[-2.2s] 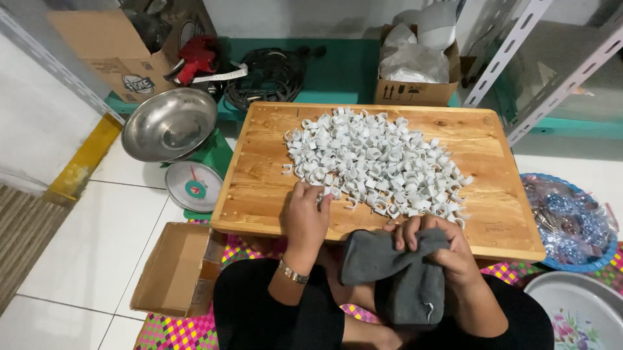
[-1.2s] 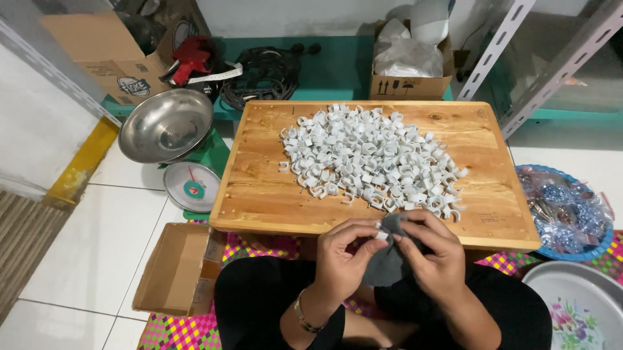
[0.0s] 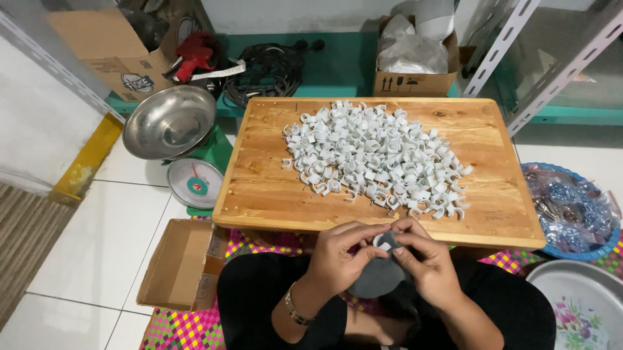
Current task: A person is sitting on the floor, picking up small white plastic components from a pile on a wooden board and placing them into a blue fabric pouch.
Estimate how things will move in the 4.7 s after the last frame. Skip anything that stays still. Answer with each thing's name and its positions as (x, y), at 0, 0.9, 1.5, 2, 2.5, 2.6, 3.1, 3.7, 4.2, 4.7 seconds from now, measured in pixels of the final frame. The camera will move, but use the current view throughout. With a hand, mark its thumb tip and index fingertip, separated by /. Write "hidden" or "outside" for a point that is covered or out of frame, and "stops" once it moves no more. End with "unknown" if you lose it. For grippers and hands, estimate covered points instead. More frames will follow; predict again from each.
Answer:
blue and gray cloth: (380, 274) (382, 277) (408, 286) (401, 296) (378, 280) (379, 283) (403, 281) (398, 278) (383, 278) (384, 283)
small white plastic clip: (383, 244) (359, 221) (366, 223) (376, 222) (373, 208) (369, 201) (390, 227) (392, 242) (396, 248) (394, 250)
left hand: (384, 249)/(389, 228) (350, 221)/(368, 206) (361, 226)/(363, 205) (370, 223)/(383, 211) (363, 210)/(383, 195) (364, 203)/(377, 187) (394, 235)/(391, 217) (395, 248)/(389, 222) (400, 257)/(396, 229) (400, 260)/(393, 238)
right hand: (395, 250)/(385, 246) (396, 259)/(382, 252) (423, 253)/(415, 247) (415, 259)/(402, 251) (396, 294)/(400, 290) (408, 301)/(406, 296) (408, 248)/(404, 238) (399, 256)/(387, 244) (398, 260)/(391, 254) (400, 260)/(399, 261)

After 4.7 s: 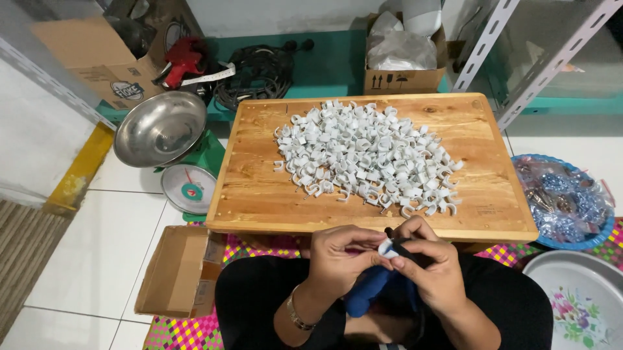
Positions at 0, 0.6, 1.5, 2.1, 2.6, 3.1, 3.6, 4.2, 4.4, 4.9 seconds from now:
blue and gray cloth: (378, 283) (379, 270) (375, 250) (388, 205) (390, 192) stops
small white plastic clip: (386, 249) (389, 239) (378, 197) (373, 108) (370, 110) (370, 114) (369, 115) (376, 123) (368, 117) (375, 121)
left hand: (392, 259)/(384, 237) (379, 238)/(385, 236) (378, 207)/(376, 204) (372, 116)/(372, 115) (374, 115)/(373, 114) (372, 116)/(371, 114) (373, 119)/(373, 117) (378, 122)/(376, 123) (369, 118)/(369, 119) (373, 119)/(373, 119)
right hand: (392, 259)/(392, 260) (391, 247)/(386, 242) (389, 217)/(392, 211) (391, 129)/(381, 119) (385, 119)/(376, 109) (382, 121)/(373, 113) (383, 122)/(374, 113) (388, 118)/(377, 110) (381, 125)/(372, 116) (386, 121)/(378, 111)

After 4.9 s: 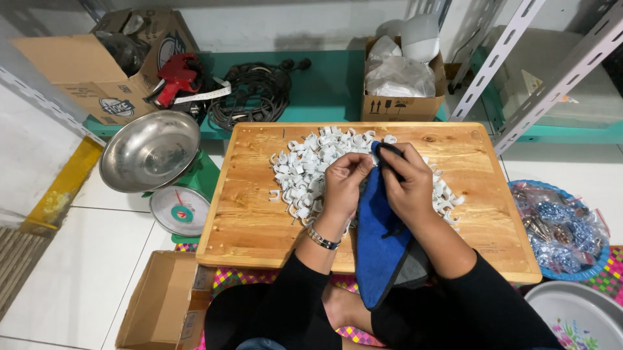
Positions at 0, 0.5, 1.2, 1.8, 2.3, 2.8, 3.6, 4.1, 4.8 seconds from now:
left hand: (372, 157)/(372, 156) (381, 160)/(376, 157) (364, 152)/(362, 147) (364, 159)/(367, 148) (360, 153)/(369, 147) (364, 155)/(369, 155) (369, 158)/(374, 158) (376, 164)/(376, 157) (363, 156)/(365, 153)
right hand: (385, 160)/(377, 151) (385, 160)/(378, 149) (373, 165)/(369, 158) (376, 163)/(371, 156) (379, 158)/(381, 153) (384, 159)/(391, 154) (375, 164)/(380, 150) (377, 157)/(381, 149) (375, 163)/(375, 156)

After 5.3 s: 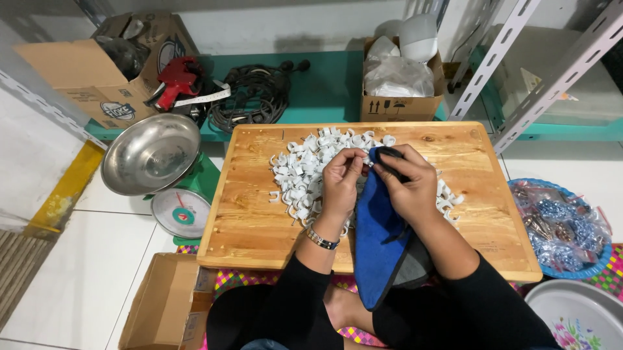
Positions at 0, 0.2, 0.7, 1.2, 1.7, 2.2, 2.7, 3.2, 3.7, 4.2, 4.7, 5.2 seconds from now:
left hand: (361, 155)/(366, 156) (361, 155)/(368, 158) (357, 150)/(367, 151) (361, 154)/(363, 153) (366, 156)/(365, 154) (368, 158)/(366, 154) (372, 159)/(369, 152) (351, 152)/(356, 145) (359, 153)/(360, 147) stops
right hand: (375, 162)/(377, 156) (379, 157)/(375, 155) (378, 159)/(380, 156) (369, 170)/(370, 163) (367, 172)/(371, 164) (369, 169)/(372, 166) (374, 167)/(375, 164) (378, 165)/(379, 154) (365, 169)/(358, 162) (367, 168)/(361, 162) (367, 166)/(361, 163) (365, 169)/(360, 167)

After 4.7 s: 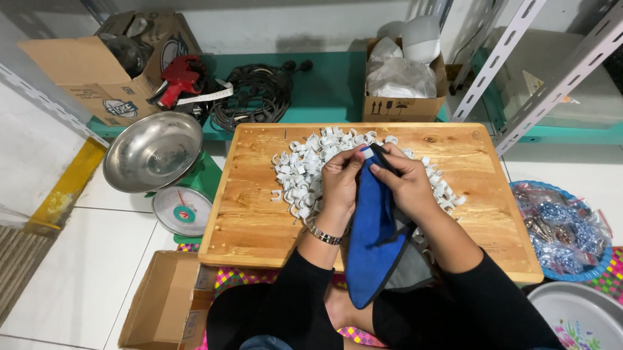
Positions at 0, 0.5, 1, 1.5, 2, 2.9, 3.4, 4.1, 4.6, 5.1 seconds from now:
small white plastic clip: (367, 153) (368, 155) (367, 156) (368, 157) (369, 158) (366, 150) (367, 150) (383, 158) (367, 158) (371, 159)
left hand: (362, 150)/(363, 145) (363, 154)/(365, 146) (362, 154)/(365, 146) (364, 153)/(365, 146) (365, 155)/(366, 146) (363, 152)/(364, 145) (365, 151)/(365, 146) (381, 157)/(385, 148) (365, 154)/(368, 153) (367, 156)/(374, 157)
right hand: (370, 165)/(363, 162) (368, 168)/(362, 166) (368, 169)/(363, 167) (368, 169)/(363, 166) (373, 171)/(367, 166) (369, 165)/(363, 162) (370, 164)/(365, 159) (381, 157)/(383, 154) (379, 164)/(374, 159) (385, 158)/(377, 154)

